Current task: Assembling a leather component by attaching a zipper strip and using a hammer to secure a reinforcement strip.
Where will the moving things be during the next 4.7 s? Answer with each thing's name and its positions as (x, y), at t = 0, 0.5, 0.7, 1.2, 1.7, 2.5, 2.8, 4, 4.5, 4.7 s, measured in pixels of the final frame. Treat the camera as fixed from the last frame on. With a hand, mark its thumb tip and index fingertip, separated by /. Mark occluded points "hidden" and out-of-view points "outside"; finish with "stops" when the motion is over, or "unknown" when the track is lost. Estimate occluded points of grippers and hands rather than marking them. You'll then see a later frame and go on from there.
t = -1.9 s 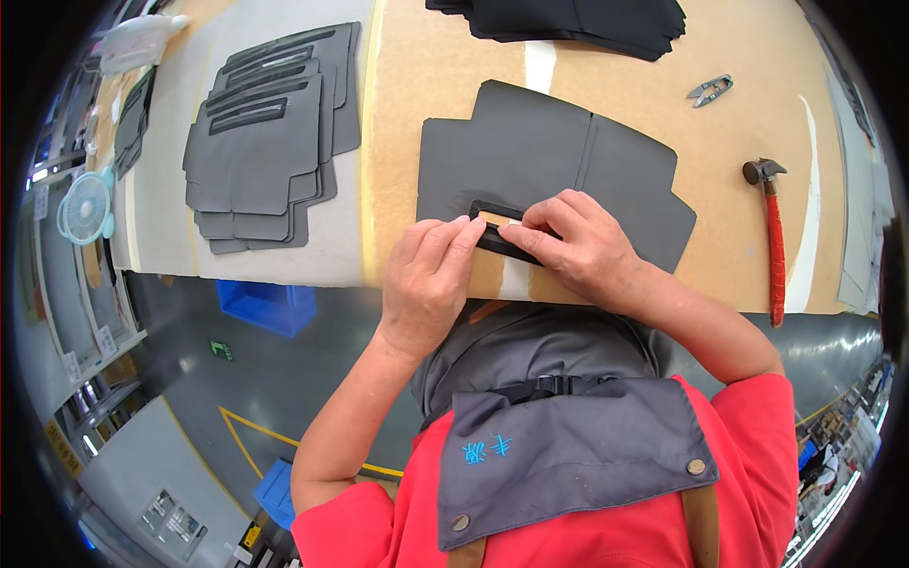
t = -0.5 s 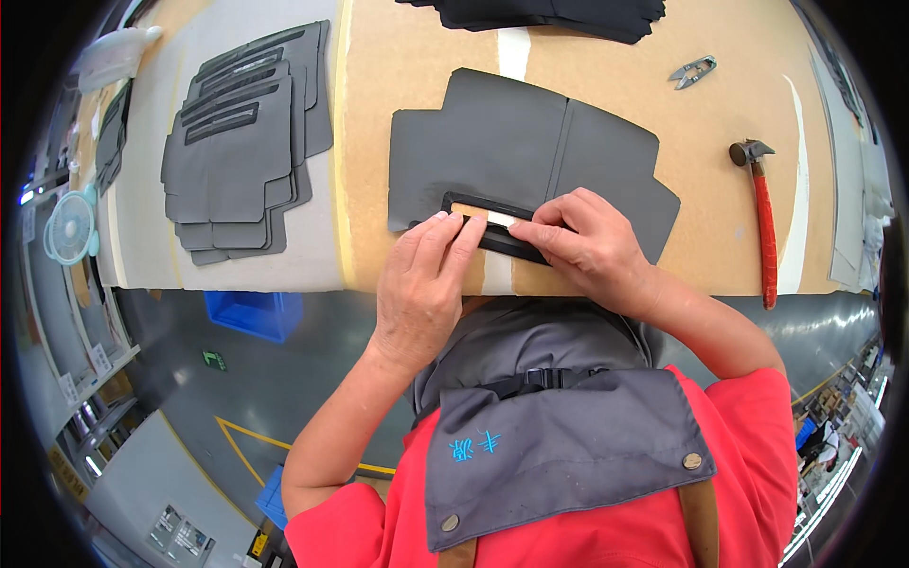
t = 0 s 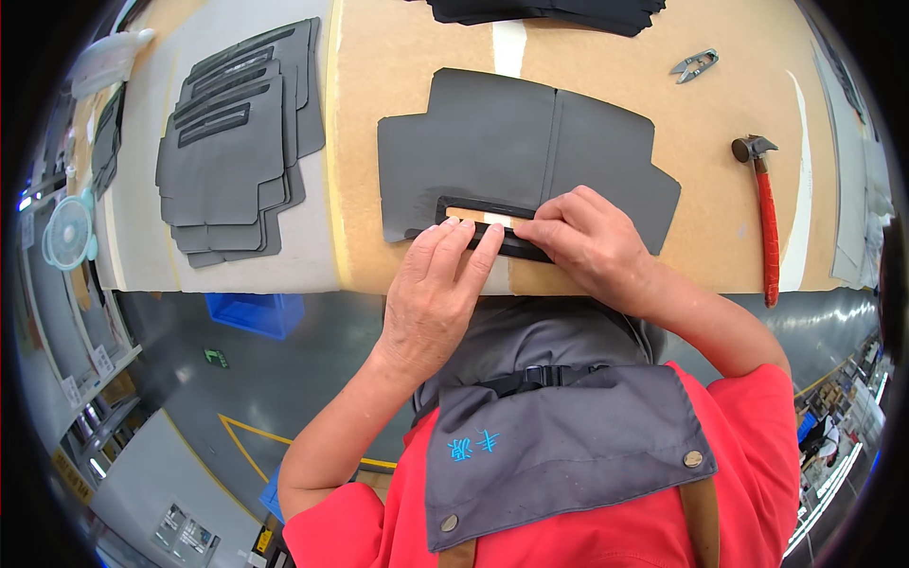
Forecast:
left hand: (462, 270)/(489, 227) (470, 274)/(498, 229) (473, 276)/(499, 232) (481, 280)/(515, 237) (497, 290)/(520, 244) (497, 290)/(521, 243) (490, 291)/(526, 245) (488, 289)/(532, 245) (505, 298)/(542, 250) (520, 298)/(544, 252)
right hand: (549, 243)/(525, 224) (557, 246)/(545, 230) (566, 251)/(541, 234) (569, 267)/(541, 237) (568, 270)/(541, 242) (574, 270)/(543, 244) (580, 261)/(554, 240) (589, 266)/(563, 246) (597, 271)/(576, 251) (601, 273)/(580, 252)

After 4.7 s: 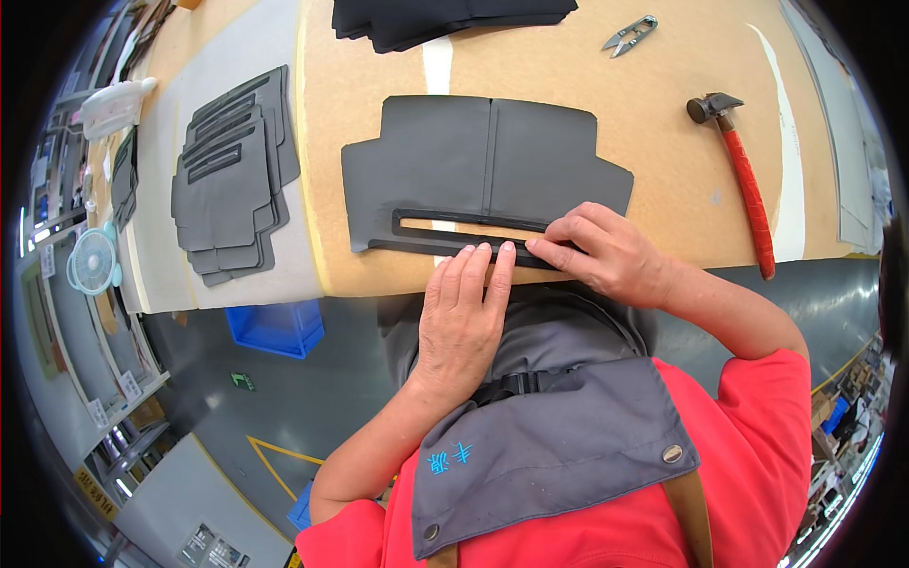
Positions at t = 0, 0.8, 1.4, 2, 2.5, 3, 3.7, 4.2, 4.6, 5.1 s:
left hand: (488, 294)/(503, 246) (486, 296)/(500, 252) (481, 290)/(492, 248) (485, 289)/(500, 242) (479, 283)/(500, 238) (480, 294)/(503, 246) (501, 291)/(522, 246) (507, 293)/(532, 250) (520, 298)/(539, 250) (512, 297)/(542, 252)
right hand: (567, 261)/(536, 242) (553, 262)/(537, 241) (533, 248)/(523, 235) (525, 227)/(532, 221) (560, 251)/(522, 233) (572, 261)/(535, 235) (582, 256)/(557, 239) (591, 272)/(561, 248) (600, 263)/(569, 242) (596, 272)/(572, 253)

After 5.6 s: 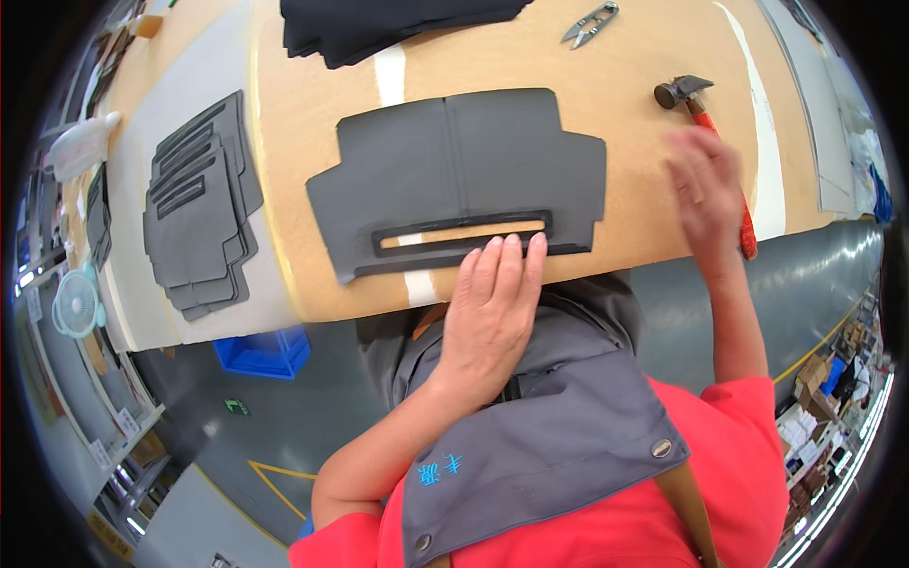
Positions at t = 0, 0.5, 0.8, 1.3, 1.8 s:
gray leather panel with slot: (457, 176) (479, 173) stops
red-handled hammer: (713, 148) (698, 179) (576, 255) (592, 242) (591, 256)
left hand: (505, 292)/(537, 240) (457, 289)/(467, 254) (463, 284)/(455, 245) (469, 279)/(459, 241) (470, 280)/(462, 241)
right hand: (663, 171)/(663, 140) (674, 194)/(685, 162) (584, 258)/(529, 223) (574, 250)/(536, 204) (579, 259)/(543, 218)

